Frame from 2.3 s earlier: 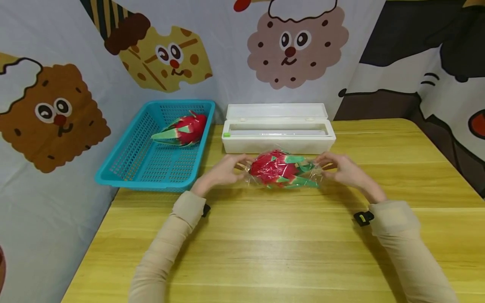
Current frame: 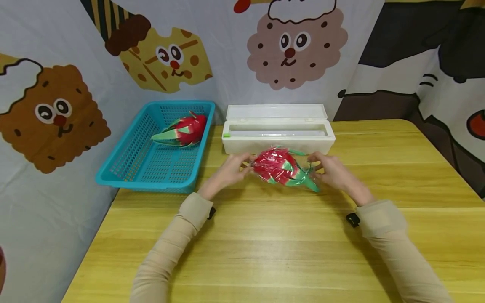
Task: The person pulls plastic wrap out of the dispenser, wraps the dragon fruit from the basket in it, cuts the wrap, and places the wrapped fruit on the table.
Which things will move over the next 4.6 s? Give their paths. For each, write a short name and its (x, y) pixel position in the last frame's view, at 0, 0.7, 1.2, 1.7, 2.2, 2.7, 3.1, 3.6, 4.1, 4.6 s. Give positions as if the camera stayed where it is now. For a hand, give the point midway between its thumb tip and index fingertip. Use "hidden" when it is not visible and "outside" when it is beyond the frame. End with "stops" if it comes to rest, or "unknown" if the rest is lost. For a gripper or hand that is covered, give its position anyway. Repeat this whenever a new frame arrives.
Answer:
plastic-wrapped dragon fruit: (281, 167) (281, 167) (283, 168) (281, 165) (281, 164) (277, 163) (276, 162) (298, 163) (343, 162) (380, 159)
left hand: (256, 165) (263, 165) (263, 163) (263, 154) (266, 154) (228, 141) (204, 145) stops
right hand: (312, 167) (304, 170) (306, 173) (305, 169) (292, 156) (273, 160) (272, 161) (295, 161) (342, 158) (382, 151)

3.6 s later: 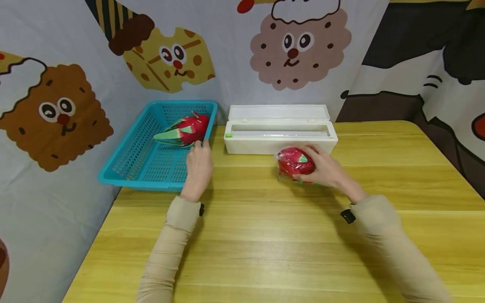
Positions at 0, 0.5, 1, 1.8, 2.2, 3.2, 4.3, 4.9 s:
plastic-wrapped dragon fruit: (300, 164) (346, 163) (383, 161) (395, 161) (404, 162) stops
left hand: (207, 146) (206, 145) (206, 146) (211, 141) (241, 133) (239, 128) (242, 120) (242, 115)
right hand: (297, 161) (344, 159) (385, 153) (401, 144) (344, 128) (322, 125) (319, 118) (323, 112)

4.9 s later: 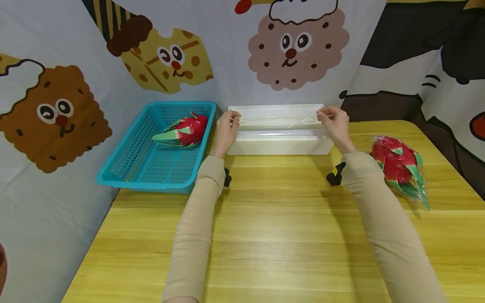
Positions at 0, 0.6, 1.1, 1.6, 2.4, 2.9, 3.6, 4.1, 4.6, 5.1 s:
clear plastic wrap sheet: (279, 124) (279, 120) (280, 119) (280, 115) (281, 111) (282, 107) (282, 102) (284, 99) (284, 94) (284, 90)
left hand: (240, 115) (239, 110) (239, 104) (238, 99) (236, 90) (236, 84) (235, 74) (233, 67) (231, 59) (230, 50)
right hand: (321, 112) (324, 105) (327, 100) (330, 93) (333, 83) (337, 77) (341, 67) (346, 59) (349, 49) (354, 40)

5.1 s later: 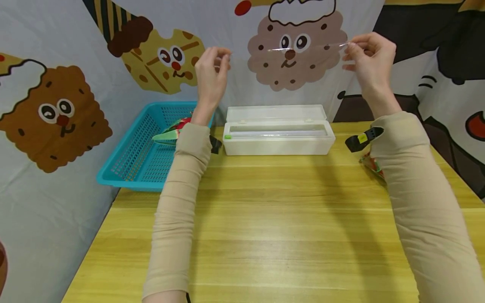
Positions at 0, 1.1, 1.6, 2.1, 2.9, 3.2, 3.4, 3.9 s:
clear plastic wrap sheet: (283, 90) (285, 79) (286, 74) (287, 68) (293, 84) (294, 105) (296, 125) (292, 169)
left hand: (230, 51) (226, 30) (224, 19) (222, 8) (216, 40) (218, 80) (220, 114) (225, 208)
right hand: (351, 42) (362, 15) (368, 4) outside (398, 27) (409, 73) (409, 118) (390, 201)

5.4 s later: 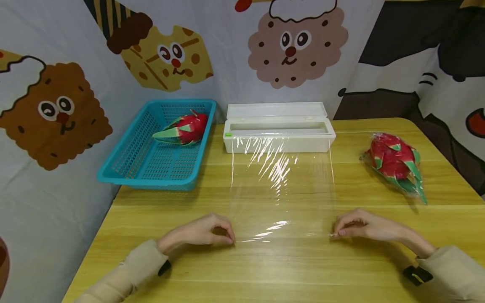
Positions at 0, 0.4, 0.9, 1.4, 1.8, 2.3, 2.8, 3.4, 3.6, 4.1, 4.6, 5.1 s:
red and green dragon fruit: (184, 129) (184, 129) (184, 129) (184, 129) (184, 129) (184, 129) (187, 129) (188, 129) (187, 129) (185, 122) (182, 110) (208, 116)
left hand: (234, 246) (236, 246) (239, 244) (237, 231) (231, 234) (219, 153) (196, 113) (198, 124) (197, 126) (195, 119) (195, 109) (218, 117)
right hand: (341, 237) (337, 237) (329, 242) (330, 226) stops

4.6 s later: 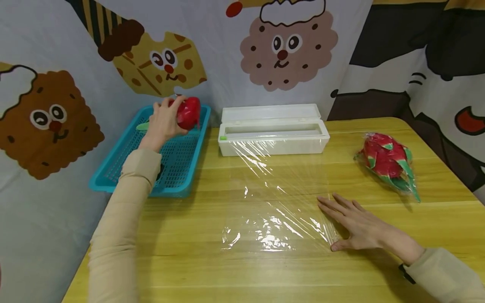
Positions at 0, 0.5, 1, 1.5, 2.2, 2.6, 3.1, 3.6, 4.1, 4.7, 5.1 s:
red and green dragon fruit: (174, 116) (198, 121) (228, 137) (253, 156) (281, 178) (284, 181) (283, 183) stops
left hand: (188, 113) (212, 121) (243, 138) (269, 158) (294, 183) (297, 187) (297, 189) (298, 193) (293, 193) (249, 222) (237, 241)

